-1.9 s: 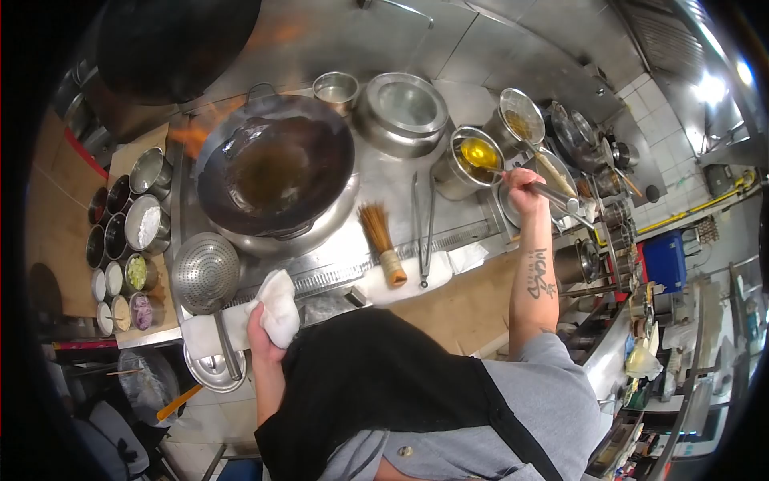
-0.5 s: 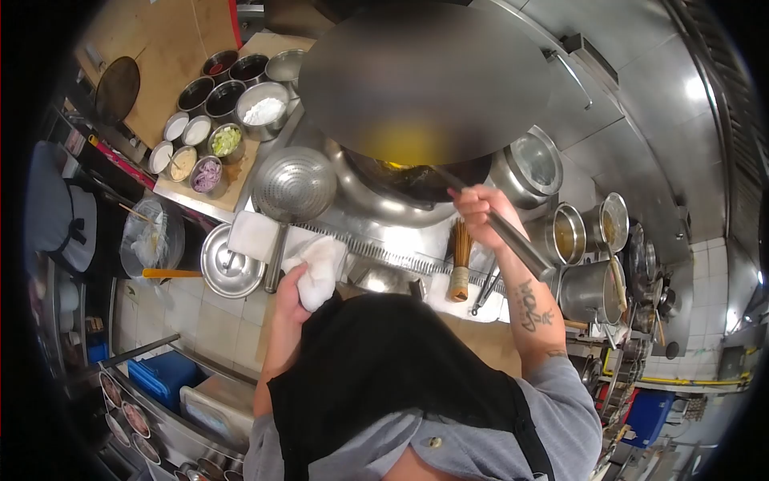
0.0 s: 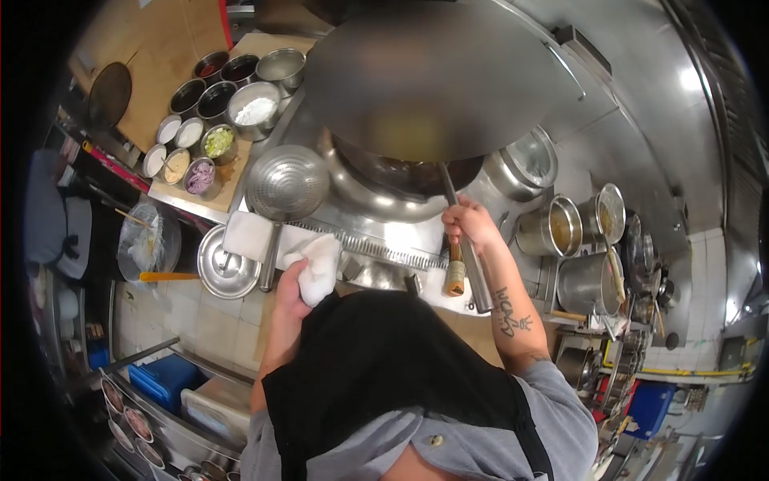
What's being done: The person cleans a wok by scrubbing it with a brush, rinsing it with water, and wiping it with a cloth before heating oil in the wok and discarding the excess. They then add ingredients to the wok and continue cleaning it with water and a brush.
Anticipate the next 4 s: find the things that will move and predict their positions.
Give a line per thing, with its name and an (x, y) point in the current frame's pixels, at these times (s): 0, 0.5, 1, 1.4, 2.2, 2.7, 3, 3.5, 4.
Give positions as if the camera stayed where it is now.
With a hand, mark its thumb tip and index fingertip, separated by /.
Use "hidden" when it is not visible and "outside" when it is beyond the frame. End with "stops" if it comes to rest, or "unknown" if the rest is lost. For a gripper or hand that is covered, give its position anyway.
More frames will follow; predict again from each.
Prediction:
long-handled steel ladle: (447, 183) (452, 192) (438, 202) stops
bunched white cloth: (317, 267) (331, 266) (336, 269) (364, 298) (373, 269) (377, 270) stops
left hand: (306, 261)/(321, 251) (325, 259)/(337, 253) (333, 261)/(344, 259) (364, 295)/(370, 287) (381, 275)/(367, 249) (383, 278)/(367, 254) (381, 276)/(369, 253) (388, 282)/(367, 251) (345, 309)/(335, 292)
right hand: (448, 211)/(452, 206) (455, 232)/(464, 206) (509, 268)/(512, 269) (479, 290)/(493, 279) (455, 342)/(460, 330) (395, 292)/(399, 269) (393, 288)/(398, 267) (397, 291)/(401, 270) (464, 317)/(464, 311)

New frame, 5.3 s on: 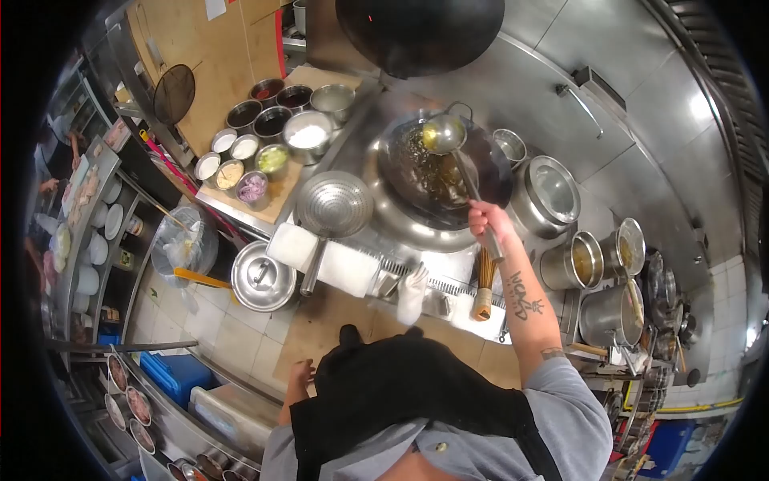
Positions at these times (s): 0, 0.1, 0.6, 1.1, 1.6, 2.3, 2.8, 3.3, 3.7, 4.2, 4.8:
long-handled steel ladle: (465, 176) (479, 190) (480, 214) (502, 218) (470, 218) (470, 217) (470, 217) (470, 217) (470, 217) (481, 225) (480, 205)
left hand: (311, 362)/(313, 363) (315, 366)/(317, 367) (325, 354)/(325, 358) (330, 380)/(332, 382) (357, 271)/(357, 265) (358, 258)/(356, 257) (356, 258)/(354, 260) (364, 268)/(362, 266) (364, 276)/(362, 273) (363, 280)/(360, 278) (371, 267)/(366, 268)
right hand: (474, 202)/(473, 203) (479, 216)/(481, 214) (508, 252)/(499, 250) (505, 261)/(508, 261) (479, 276)/(491, 253) (463, 415)/(462, 420) (473, 361)/(465, 367) (435, 385)/(433, 391) (516, 320)/(505, 321) (477, 281)/(478, 275) (474, 252)/(475, 253)

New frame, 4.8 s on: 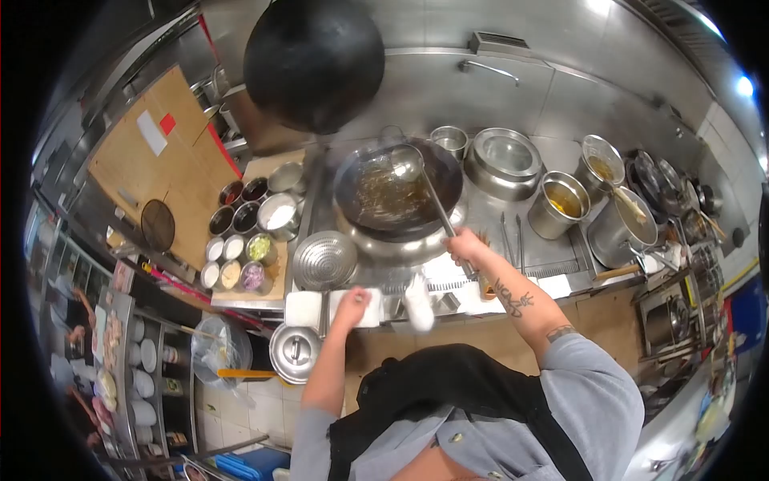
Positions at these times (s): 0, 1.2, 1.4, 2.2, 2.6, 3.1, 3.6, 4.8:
left hand: (369, 295)/(366, 298) (381, 363)/(385, 370) (379, 368)/(385, 376) (377, 376)/(383, 382) (370, 385)/(378, 388) (363, 395)/(372, 394) (374, 364)/(370, 369) (397, 353)/(396, 348)
right hand: (443, 241)/(446, 242) (456, 262)/(464, 239) (493, 278)/(496, 266) (523, 394)/(521, 393) (516, 390)/(512, 386) (499, 367)/(494, 368) (474, 344)/(479, 352) (482, 340)/(483, 347)

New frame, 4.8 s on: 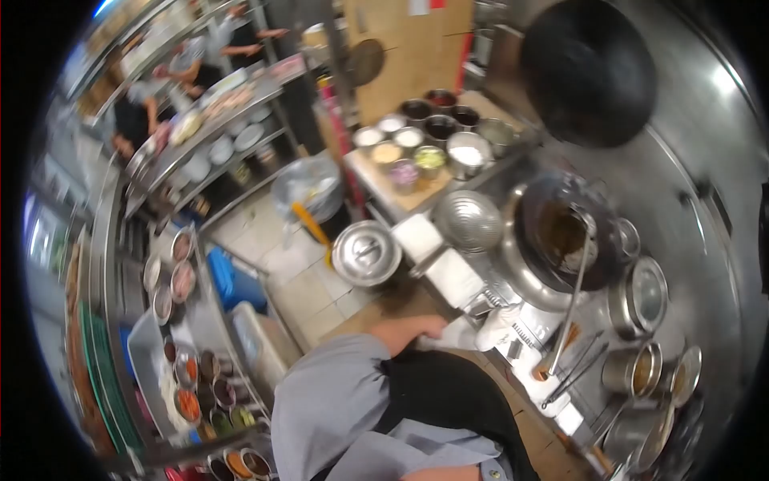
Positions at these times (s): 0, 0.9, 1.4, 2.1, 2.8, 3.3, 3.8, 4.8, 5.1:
long-handled steel ladle: (578, 285) (578, 285) (578, 285) (578, 285) (596, 278) (575, 240) (598, 281) (593, 271) (596, 288)
bunched white cloth: (499, 326) (499, 326) (499, 326) (497, 329) (507, 298) (486, 303) (540, 275) (527, 276) (540, 291)
left hand: (441, 339)/(443, 334) (433, 339)/(430, 339) (457, 326)/(456, 318) (500, 328)/(498, 305) (497, 287)/(519, 292) (480, 294)/(493, 299) (547, 252)/(550, 266) (538, 269)/(537, 270) (553, 283)/(551, 283)
right hand: (496, 397)/(490, 401) (500, 385)/(496, 390) (502, 406)/(497, 409) (530, 408)/(525, 410) (580, 330)/(579, 324) (578, 291)/(576, 281) (570, 346)/(581, 333) (563, 346)/(570, 332) (568, 366)/(579, 349)

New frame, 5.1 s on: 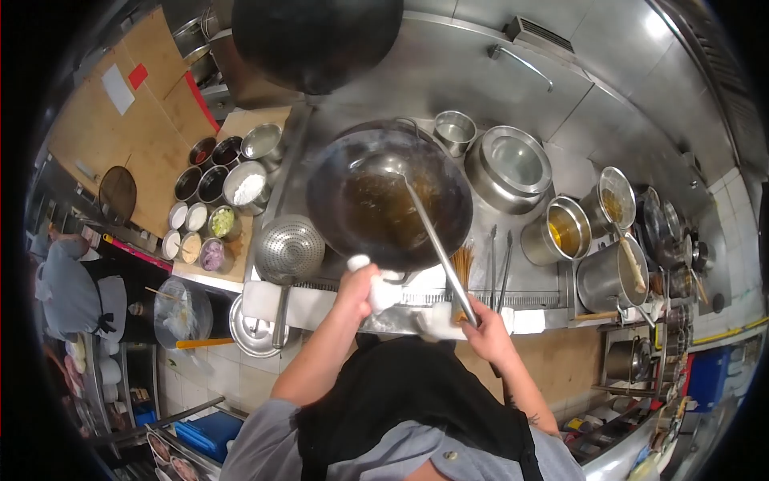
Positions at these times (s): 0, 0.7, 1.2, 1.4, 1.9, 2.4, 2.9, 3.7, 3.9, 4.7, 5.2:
long-handled steel ladle: (433, 234) (572, 193) (617, 209) (626, 212) (627, 220) (633, 238) (613, 207) (537, 191) (538, 182) (486, 226) (539, 192)
black two-handled wok: (389, 196) (497, 217) (543, 209) (548, 204) (557, 198) (574, 189) (545, 173) (384, 186) (386, 180) stops
bunched white cloth: (376, 285) (522, 302) (563, 292) (569, 285) (577, 276) (580, 257) (534, 258) (370, 273) (375, 255) (322, 314) (326, 323)
left hand: (381, 271)/(381, 268) (522, 289)/(521, 289) (565, 275)/(564, 275) (571, 269)/(570, 267) (582, 259)/(579, 256) (589, 242)/(581, 233) (539, 242)/(535, 233) (371, 256)/(372, 253) (376, 240)/(380, 239) (309, 300)/(325, 297) (310, 317)/(326, 308)
right hand: (465, 325)/(465, 299) (590, 237)/(588, 222) (624, 245)/(618, 232) (629, 250)/(624, 241) (627, 250)/(622, 245) (627, 260)/(621, 260) (602, 245)/(604, 230) (527, 202)/(524, 207) (540, 183)/(546, 187) (515, 299)/(503, 284) (527, 208)/(523, 213)

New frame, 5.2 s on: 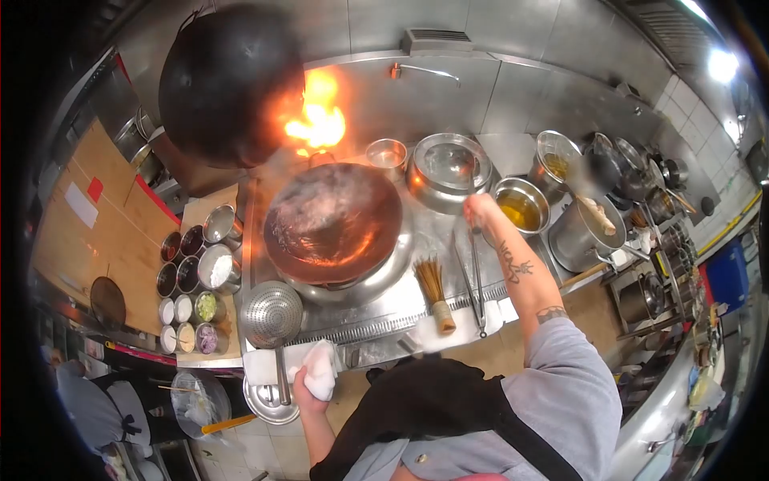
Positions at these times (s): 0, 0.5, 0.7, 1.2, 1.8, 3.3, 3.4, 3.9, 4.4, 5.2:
long-handled steel ladle: (472, 184) (470, 186) (440, 206) (447, 223) (444, 273) stops
black two-handled wok: (333, 224) (333, 224) (333, 224) (333, 224) (333, 224) (328, 226) (327, 225) (327, 226) (326, 226) (326, 243)
bunched white cloth: (320, 369) (334, 361) (320, 356) (313, 359) (338, 325) (333, 285) (333, 286) (344, 295) (340, 295) (313, 325)
bamboo wok brush: (434, 295) (434, 295) (434, 295) (434, 295) (432, 291) (310, 239) (301, 221) (337, 196) (327, 209) (355, 270)
left hand: (303, 368)/(315, 356) (315, 360)/(329, 348) (304, 355)/(317, 344) (299, 358)/(315, 352) (330, 319)/(340, 313) (341, 283)/(339, 283) (338, 284)/(337, 283) (337, 284)/(339, 284) (336, 284)/(339, 284) (311, 310)/(315, 307)
right hand: (467, 203)/(465, 209) (492, 191)/(481, 193) (480, 228)/(458, 226) (448, 304)/(459, 286) (435, 317)/(444, 300) (319, 239)/(321, 232) (308, 233)/(312, 228) (346, 207)/(351, 201) (332, 219)/(337, 211) (378, 301)/(380, 280)

